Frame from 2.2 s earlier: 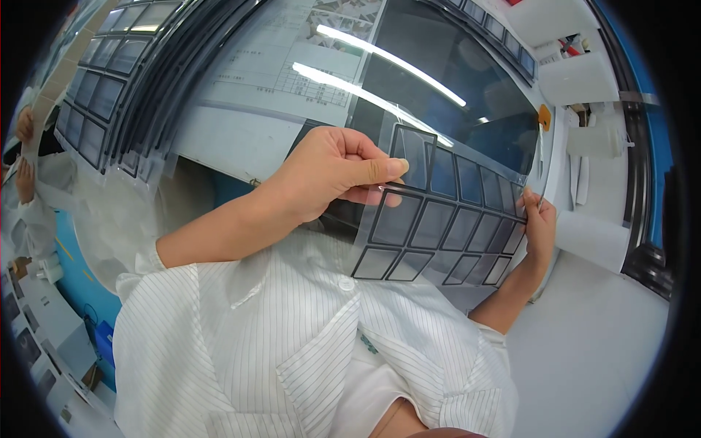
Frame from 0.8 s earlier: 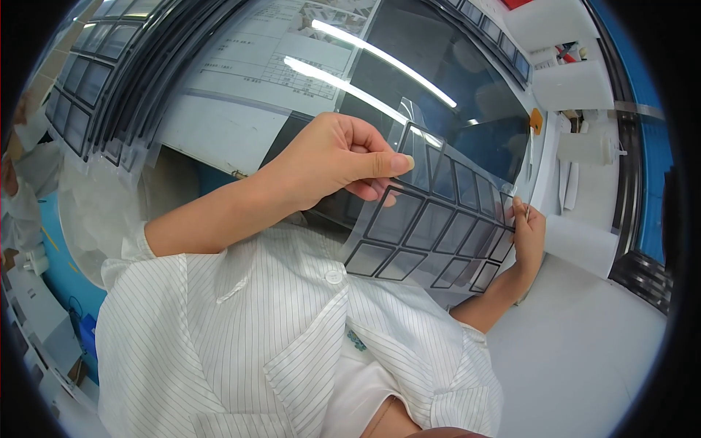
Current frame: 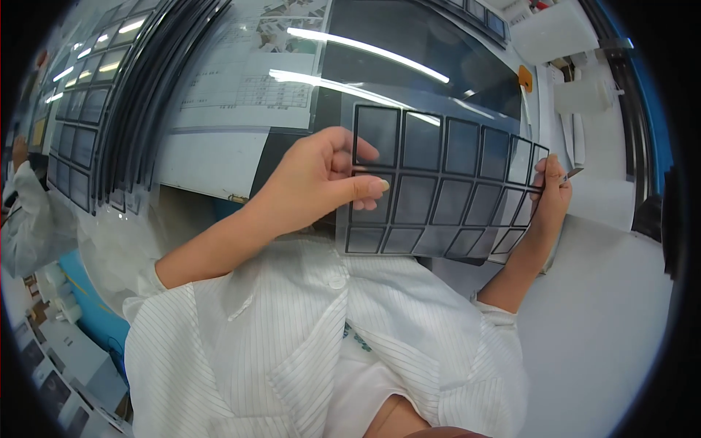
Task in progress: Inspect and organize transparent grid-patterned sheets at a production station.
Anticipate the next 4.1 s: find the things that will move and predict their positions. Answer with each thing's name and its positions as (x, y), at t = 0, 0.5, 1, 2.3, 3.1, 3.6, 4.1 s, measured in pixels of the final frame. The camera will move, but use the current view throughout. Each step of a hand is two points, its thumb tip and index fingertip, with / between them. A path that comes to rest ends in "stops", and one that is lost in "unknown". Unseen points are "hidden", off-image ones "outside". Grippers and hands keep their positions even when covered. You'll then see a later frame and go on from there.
transparent sheet with black grid frames: (444, 181) (424, 174) (410, 176) (406, 185) (404, 184) (404, 180) (405, 178)
small craft knife: (570, 175) (558, 176) (550, 175) (541, 179) (536, 178) (530, 178) (527, 179)
left hand: (375, 185)/(370, 161) (333, 138)/(318, 152) (319, 149)/(308, 162) (295, 161)/(292, 173) (288, 155)/(284, 168) (282, 150)/(276, 163) (280, 149)/(274, 162)
right hand: (554, 156)/(536, 167) (543, 158)/(534, 184) (530, 161)/(527, 185) (526, 162)/(515, 192) (521, 161)/(514, 198) (516, 163)/(510, 196) (513, 166)/(506, 197)

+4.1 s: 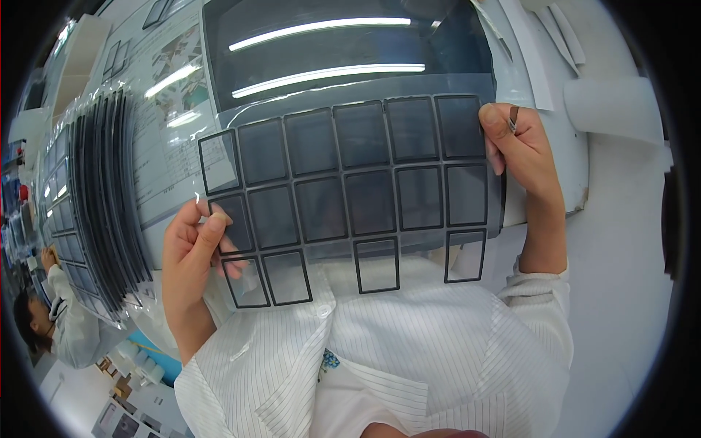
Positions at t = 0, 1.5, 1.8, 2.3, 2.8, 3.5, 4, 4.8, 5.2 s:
transparent sheet with black grid frames: (343, 188) (342, 184) (343, 186) (344, 183) (344, 184) (333, 172) (334, 168) (332, 162) (334, 144)
small craft knife: (514, 118) (495, 102) (501, 93) (499, 91) (498, 99) (501, 92) (512, 95) (492, 106) (507, 91)
left hand: (216, 213)/(222, 222) (239, 247)/(234, 246) (240, 247)/(235, 245) (241, 246)/(235, 246) (240, 246)/(234, 245) (215, 229)/(216, 232) (209, 223)/(210, 227) (213, 223)/(210, 231) (204, 227)/(200, 229)
right hand: (488, 108)/(495, 148) (475, 99)/(467, 111) (478, 95)/(478, 99) (478, 95)/(464, 82) (477, 96)/(484, 135) (482, 88)/(486, 135) (492, 86)/(490, 143) (469, 102)/(469, 124) (479, 87)/(465, 94)

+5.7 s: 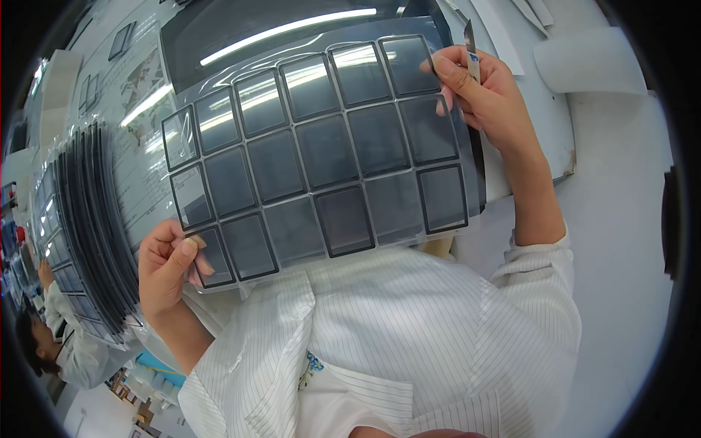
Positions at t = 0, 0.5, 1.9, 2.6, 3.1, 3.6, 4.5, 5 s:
small craft knife: (472, 57) (476, 54) (489, 48) (494, 46) (494, 42) (493, 41) (490, 42) (484, 43)
left hand: (188, 240)/(186, 243) (192, 243)/(191, 244) (208, 238)/(207, 244) (216, 233)/(214, 242) (184, 209)/(197, 241) (184, 207)/(197, 242) (183, 210)/(197, 241) (181, 211)/(197, 236)
right hand: (441, 58)/(428, 68) (446, 57)/(430, 68) (459, 55)/(444, 58) (465, 52)/(452, 57) (465, 51)/(450, 51) (464, 50)/(449, 52) (461, 51)/(444, 53) (456, 53)/(438, 55)

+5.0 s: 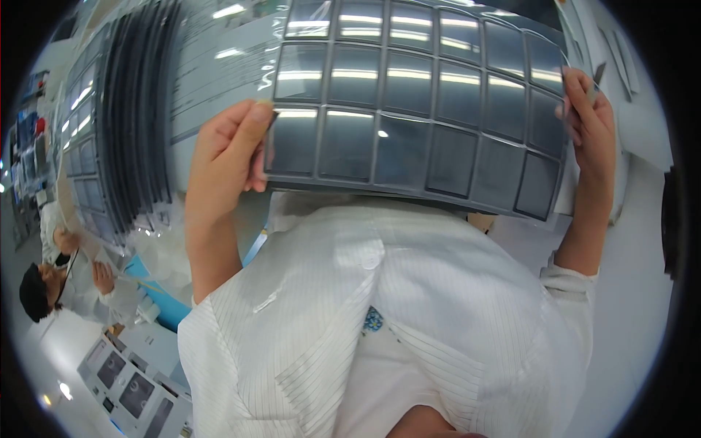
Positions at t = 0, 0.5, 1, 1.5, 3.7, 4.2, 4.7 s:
transparent sheet with black grid frames: (414, 85) (430, 86) (428, 84) (427, 82) (426, 82) (427, 79) (424, 89)
small craft knife: (596, 82) (591, 86) (591, 83) (584, 85) stops
left hand: (264, 104)/(270, 139) (248, 104)/(264, 128) (246, 103)/(264, 126) (231, 104)/(246, 127) (228, 102)/(242, 133) (226, 108)/(244, 128) (228, 126)/(243, 149)

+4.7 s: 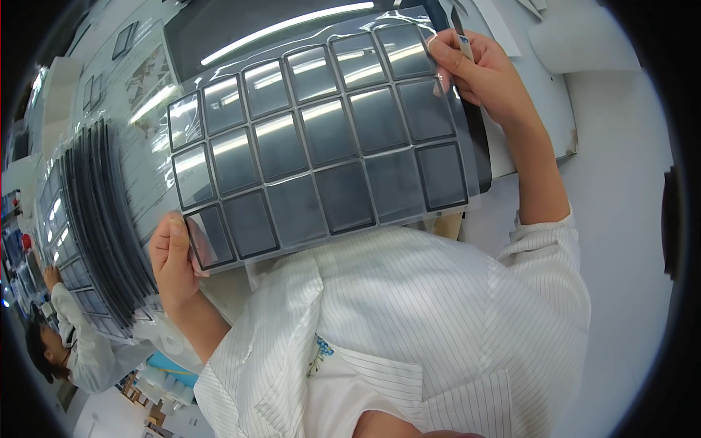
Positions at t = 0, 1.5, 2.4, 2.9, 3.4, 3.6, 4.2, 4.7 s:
transparent sheet with black grid frames: (300, 131) (299, 166) (296, 190) (292, 182) (251, 218) (243, 202) (243, 184) (236, 178)
small craft knife: (462, 38) (449, 85) (442, 113) (442, 88) (247, 234) (231, 263) (215, 271) (235, 265)
left hand: (172, 221)/(191, 234) (209, 244)/(222, 262) (225, 272)/(235, 281) (220, 278)/(187, 249) (225, 279)/(199, 237) (229, 277)/(204, 233) stops
right hand: (435, 42)/(429, 54) (419, 95)/(441, 101) (413, 122)/(437, 128) (411, 94)/(433, 98) (268, 228)/(237, 230) (250, 252)/(222, 262) (233, 261)/(211, 272) (229, 258)/(217, 260)

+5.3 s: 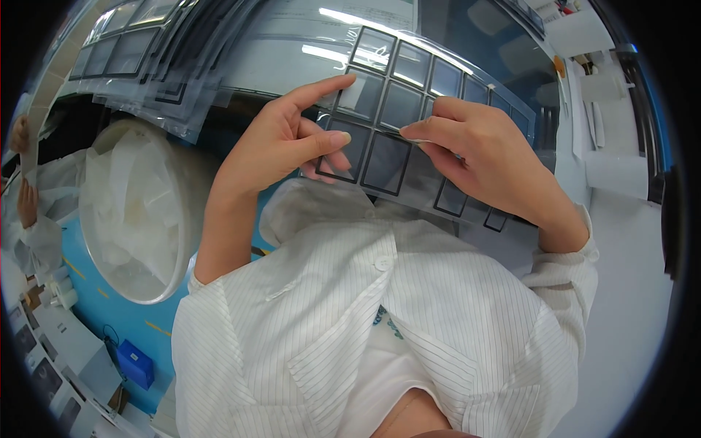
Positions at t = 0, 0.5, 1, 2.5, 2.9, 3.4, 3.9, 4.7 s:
transparent sheet with black grid frames: (422, 99) (436, 108) (439, 112) (466, 113) stops
transparent strip with four black frames: hidden hidden hidden (398, 186) (452, 260) (496, 52) outside hidden
small craft knife: (414, 140) hidden hidden (557, 200) (531, 173) (574, 111) outside (511, 148)
left hand: (348, 141)/(348, 87) (345, 140)/(344, 86) (342, 140)/(338, 85) (344, 142)/(346, 88) (408, 265)/(474, 202) outside outside outside
right hand: (437, 145)/(418, 135) (475, 167)/(461, 156) (486, 172)/(476, 164) (564, 204)/(564, 200) (502, 223)/(497, 167) (543, 116)/(545, 113) (543, 9)/(542, 6) (506, 140)/(511, 123)

